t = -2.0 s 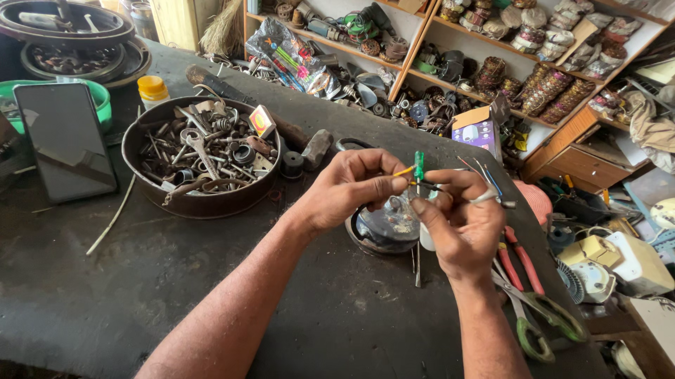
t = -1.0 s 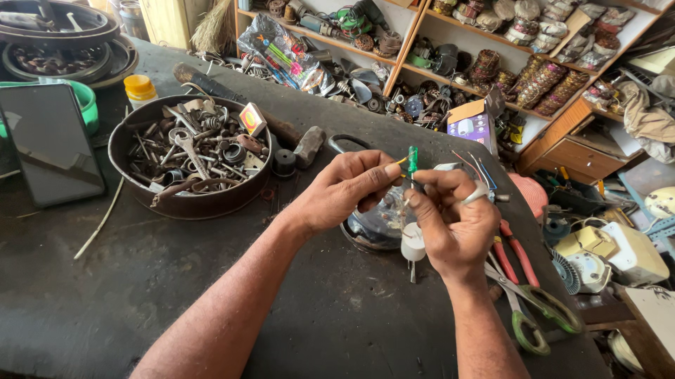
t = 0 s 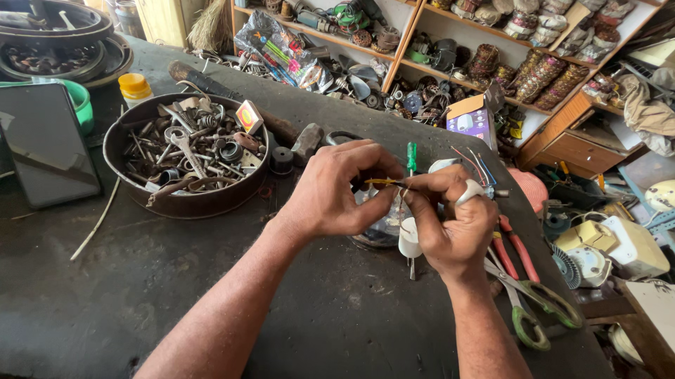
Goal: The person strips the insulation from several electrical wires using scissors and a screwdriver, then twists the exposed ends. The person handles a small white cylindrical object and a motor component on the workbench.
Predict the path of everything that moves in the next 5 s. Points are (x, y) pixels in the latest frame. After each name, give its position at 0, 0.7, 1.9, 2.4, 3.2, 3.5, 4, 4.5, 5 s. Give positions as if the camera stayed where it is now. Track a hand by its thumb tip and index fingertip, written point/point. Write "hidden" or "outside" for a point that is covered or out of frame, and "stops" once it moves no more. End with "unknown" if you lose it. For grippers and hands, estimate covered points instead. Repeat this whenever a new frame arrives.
white cylindrical capacitor with leads: (410, 238) (398, 249) (400, 243) (399, 244) (366, 249) (365, 253) (363, 254) (386, 275) (381, 255)
black cable with yellow wire ends: (371, 182) (366, 180) (379, 169) (372, 173) (370, 167) (379, 172) (379, 174) (384, 187) (378, 172)
left hand: (389, 191)/(391, 175) (395, 192)/(381, 174) (381, 164)/(381, 174) (398, 195)/(394, 151) (383, 181)/(383, 174) (389, 185)/(390, 177) (386, 182)/(390, 182) (390, 198)/(396, 196) (388, 181)/(391, 179)
right hand: (409, 188)/(411, 187) (396, 191)/(390, 188) (399, 188)/(403, 183) (403, 185)/(408, 181) (403, 191)/(399, 184) (405, 193)/(399, 182) (402, 187)/(394, 188) (395, 197)/(385, 197) (415, 195)/(398, 185)

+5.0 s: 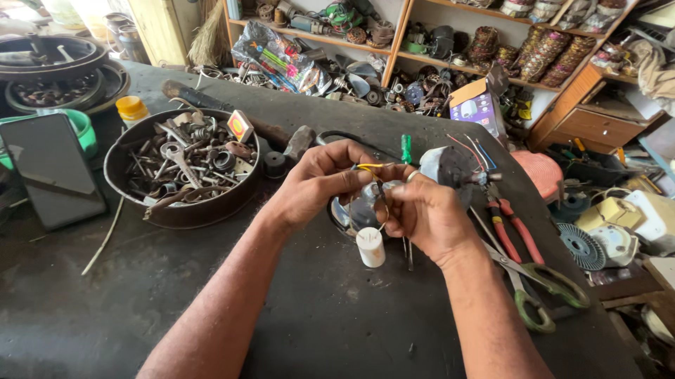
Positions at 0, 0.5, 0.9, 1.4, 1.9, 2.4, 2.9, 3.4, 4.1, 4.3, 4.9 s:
white cylindrical capacitor with leads: (370, 247) (370, 252) (363, 251) (363, 247) (383, 247) (379, 250) (401, 241) (363, 245) (401, 241) stops
black cable with yellow wire ends: (361, 166) (360, 169) (358, 161) (363, 161) (369, 169) (361, 167) (378, 179) (364, 164) (372, 173) (372, 174) (361, 162)
left hand: (369, 174)/(373, 171) (367, 181)/(366, 175) (364, 169)/(362, 165) (371, 167)/(370, 164) (377, 179)/(376, 169) (379, 176)/(369, 171) (387, 189)/(389, 178) (378, 178)/(377, 166) (383, 184)/(380, 175) (382, 184)/(378, 174) (378, 166)/(376, 163)
right hand: (400, 186)/(383, 177) (397, 191)/(384, 178) (365, 193)/(383, 175) (387, 169)/(389, 171) (402, 165)/(401, 168) (397, 167)/(394, 170) (418, 168)/(415, 173) (399, 170)/(389, 174) (403, 165)/(400, 175) (404, 165)/(399, 175) (399, 189)/(407, 158)

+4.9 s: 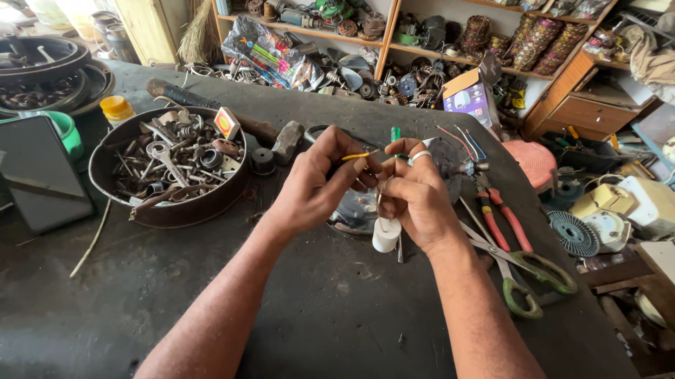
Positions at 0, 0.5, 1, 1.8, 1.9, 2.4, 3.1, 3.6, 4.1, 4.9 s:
white cylindrical capacitor with leads: (386, 234) hidden hidden hidden hidden (388, 251) (398, 236) hidden hidden (383, 231)
black cable with yellow wire ends: (346, 158) (349, 154) (344, 153) (338, 146) (341, 150) (358, 169) (343, 152) (342, 148) (335, 148) (344, 159)
left hand: (363, 161)/(361, 158) (356, 157)/(355, 148) (358, 155)/(348, 148) (355, 150)/(345, 150) (358, 153)/(348, 150) (371, 172)/(365, 167) (353, 156)/(345, 144) (356, 149)/(341, 138) (354, 144)/(336, 140) (366, 157)/(357, 147)
right hand: (386, 184)/(393, 152) (377, 174)/(370, 162) (376, 177)/(373, 171) (360, 173)/(371, 158) (376, 163)/(378, 160) (389, 177)/(362, 164) (366, 184)/(358, 193) (370, 182)/(372, 180) (362, 186)/(372, 155) (388, 155)/(386, 154)

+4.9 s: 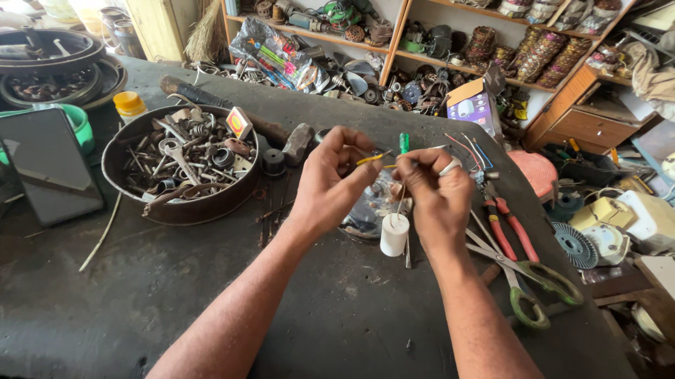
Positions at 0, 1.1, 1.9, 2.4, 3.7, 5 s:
black cable with yellow wire ends: (360, 162) (371, 173) (350, 158) (354, 164) (371, 185) (358, 164)
left hand: (382, 161)/(373, 151) (378, 179)/(386, 171) (371, 161)/(363, 164) (386, 173)/(383, 155) (393, 183)/(398, 176) (385, 161)/(380, 165)
right hand: (403, 160)/(401, 160) (415, 162)/(412, 170) (385, 193)/(379, 175) (406, 160)/(409, 163) (417, 155)/(421, 163) (402, 186)/(397, 161)

